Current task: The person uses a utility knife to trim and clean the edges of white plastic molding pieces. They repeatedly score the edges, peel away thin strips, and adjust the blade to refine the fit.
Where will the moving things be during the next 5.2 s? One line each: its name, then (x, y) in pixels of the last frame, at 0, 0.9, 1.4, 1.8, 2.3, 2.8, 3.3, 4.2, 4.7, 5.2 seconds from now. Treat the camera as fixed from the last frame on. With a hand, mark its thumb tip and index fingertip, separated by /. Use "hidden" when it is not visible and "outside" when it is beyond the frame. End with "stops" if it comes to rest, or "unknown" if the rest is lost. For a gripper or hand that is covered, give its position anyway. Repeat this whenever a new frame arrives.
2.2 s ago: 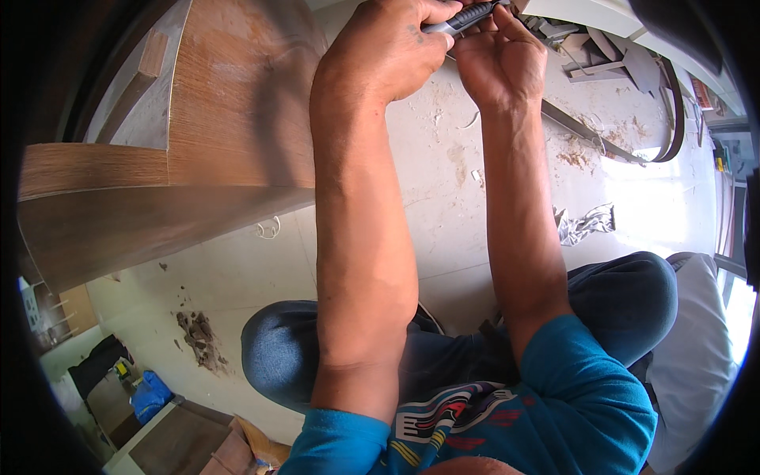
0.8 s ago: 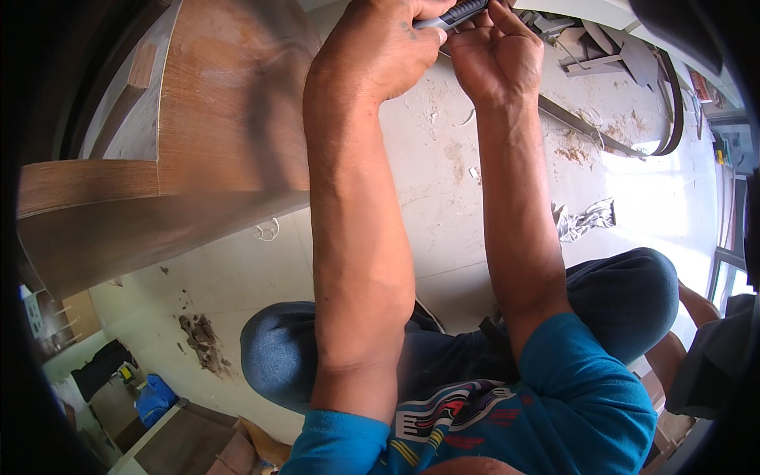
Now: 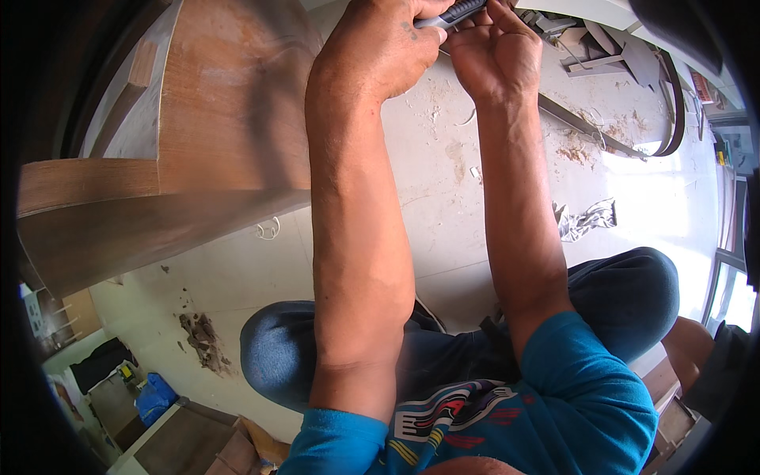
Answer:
black and grey utility knife: (451, 15) (463, 27) (456, 16) (464, 18) (459, 17) (458, 21) (462, 18) (471, 31) (514, 139) (535, 180)
left hand: (440, 21)/(448, 17) (446, 37)/(465, 33) (447, 23)/(449, 24) (455, 23)/(463, 24) (447, 23)/(444, 27) (446, 28)/(451, 24) (449, 27)/(441, 29) (453, 50)/(462, 23) outside/(503, 8) (515, 10)/(522, 11)
right hand: (492, 1)/outside (504, 15)/(498, 4) (496, 1)/outside (504, 5)/outside (493, 2)/outside (495, 2)/outside (496, 3)/outside (512, 18)/(500, 6) (513, 100)/(497, 100) (512, 140)/(503, 140)

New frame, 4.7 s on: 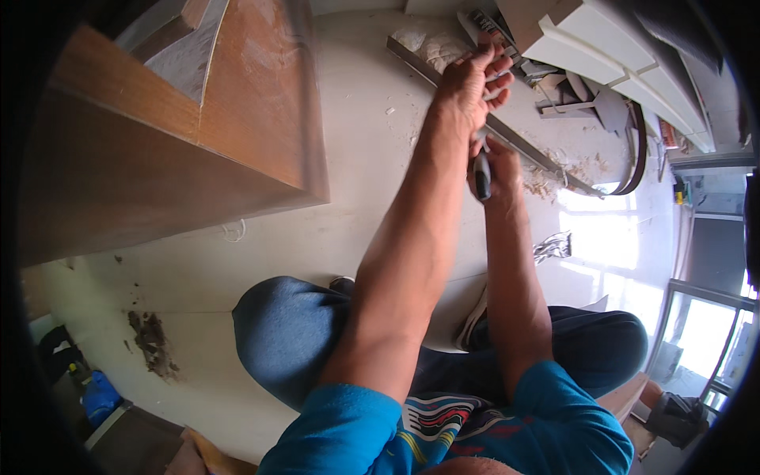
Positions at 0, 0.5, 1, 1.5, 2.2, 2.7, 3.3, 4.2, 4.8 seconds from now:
black and grey utility knife: (481, 169) (498, 207) (544, 210) (540, 222) (529, 170) (504, 123) (493, 124) hidden hidden
left hand: (487, 39)/(495, 50) (506, 53)/(511, 55) (510, 45)/(510, 44) (514, 39)/(517, 41) (464, 47)/(458, 42) (499, 50)/(500, 44) (511, 48)/(512, 41) (518, 49)/(519, 40) (516, 54)/(515, 44)
right hand: (484, 133)/(469, 132) (480, 170)/(471, 169) (520, 187)/(519, 184) (509, 190)/(510, 189) (518, 143)/(511, 140) (505, 75)/(504, 62) (493, 62)/(493, 41) (501, 56)/(499, 35) (502, 64)/(496, 48)

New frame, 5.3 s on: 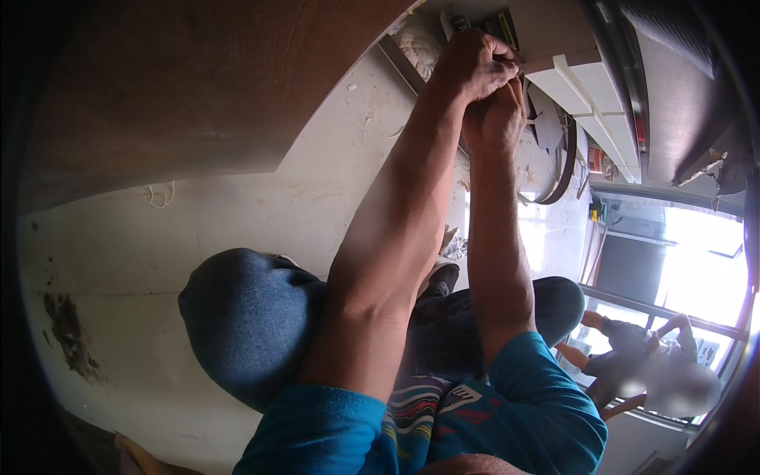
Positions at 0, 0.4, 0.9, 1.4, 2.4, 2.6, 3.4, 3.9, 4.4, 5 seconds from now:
left hand: (518, 69)/(515, 62) (519, 72)/(515, 65) (516, 67)/(512, 60) (517, 72)/(514, 64) (515, 66)/(513, 57) (516, 67)/(513, 57) (519, 63)/(514, 55) (514, 68)/(513, 65) (514, 63)/(513, 58) (506, 57)/(504, 56)
right hand: (500, 71)/(498, 55) (497, 76)/(497, 63) (498, 74)/(496, 52) (494, 75)/(495, 58) (497, 70)/(498, 50) (496, 70)/(498, 51) (496, 68)/(497, 48) (495, 73)/(496, 55) (496, 70)/(497, 52) (446, 137)/(436, 139)

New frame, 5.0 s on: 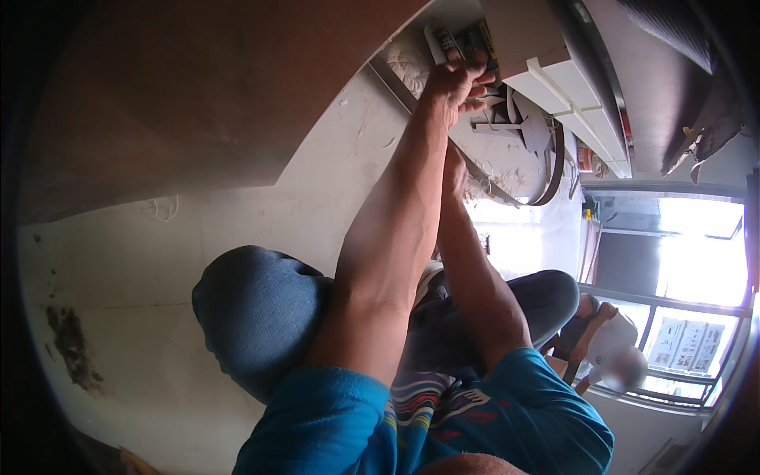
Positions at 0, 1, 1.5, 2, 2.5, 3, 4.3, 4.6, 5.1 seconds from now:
black and grey utility knife: hidden (446, 164) (492, 161) (464, 107) (496, 145) (504, 144) (539, 117) (553, 135) (568, 139)
left hand: (488, 67)/(487, 66) (539, 88)/(537, 62) (495, 32)/(493, 26) (500, 47)/(501, 45) (526, 67)/(508, 58) (523, 67)/(510, 65) (489, 48)/(487, 42) (517, 70)/(500, 55) (500, 47)/(494, 48)
right hand: (438, 145)/(429, 148) (473, 149)/(460, 141) (528, 131)/(533, 126) (487, 77)/(494, 82) (536, 122)/(527, 116) (538, 121)/(532, 118) (535, 130)/(538, 108) (550, 150)/(549, 135) (565, 150)/(573, 125)

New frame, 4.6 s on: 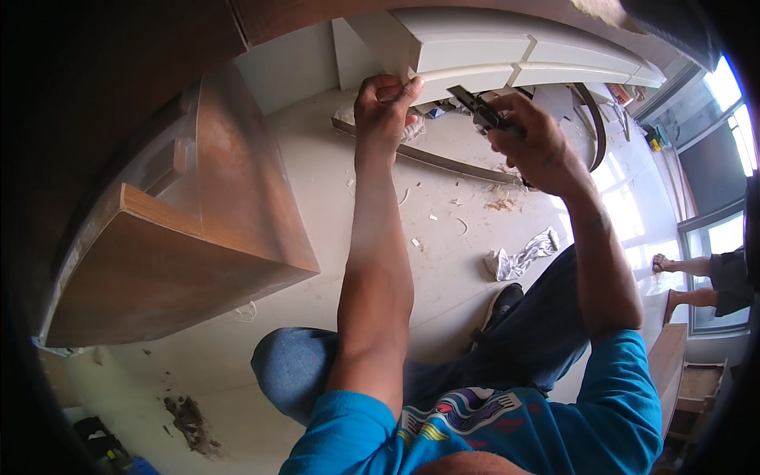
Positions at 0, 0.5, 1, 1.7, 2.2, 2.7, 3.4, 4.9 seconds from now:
black and grey utility knife: (489, 115) (494, 111) (405, 132) (340, 105) (353, 80) (355, 76) (379, 67) (365, 68)
left hand: (416, 83)/(401, 79) (383, 80)/(387, 81) (408, 108)/(415, 113) (357, 109)/(370, 78) (363, 87)/(373, 67) (366, 87)/(369, 69) (400, 88)/(398, 69) (366, 80)/(374, 71)
right hand: (492, 134)/(490, 116) (500, 124)/(486, 94) (400, 138)/(394, 127) (438, 175)/(444, 143) (448, 172)/(454, 143) (448, 169)/(455, 143) (455, 162)/(457, 140) (458, 158)/(460, 146)

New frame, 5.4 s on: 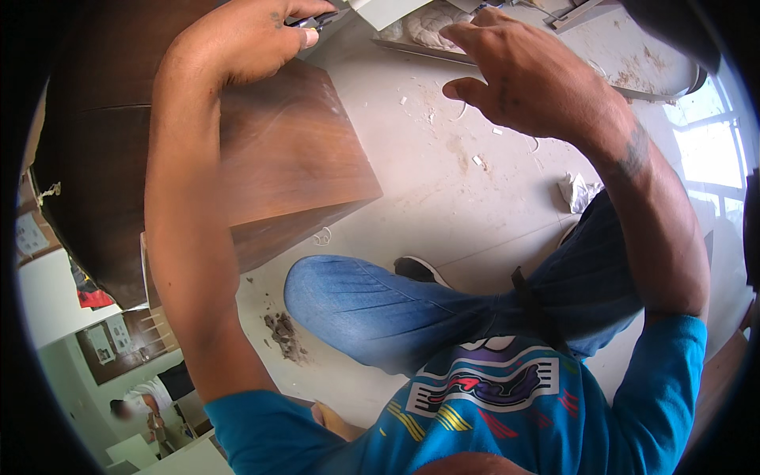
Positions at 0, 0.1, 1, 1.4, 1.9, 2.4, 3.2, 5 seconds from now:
black and grey utility knife: (306, 23) (302, 21) (315, 45) (300, 19) (304, 16) (301, 30) (317, 13) (304, 19)
left hand: (310, 39)/(333, 14) (318, 35)/(340, 9) (322, 54)/(352, 27) (305, 34)/(323, 13) (318, 30)/(330, 17) (308, 44)/(329, 21) (315, 36)/(331, 19) (303, 46)/(326, 22)
right hand: (451, 69)/(463, 48) (456, 74)/(469, 54) (455, 76)/(466, 51) (453, 75)/(467, 52) (451, 93)/(477, 63) (454, 88)/(480, 59) (458, 87)/(480, 59) (460, 85)/(483, 60)

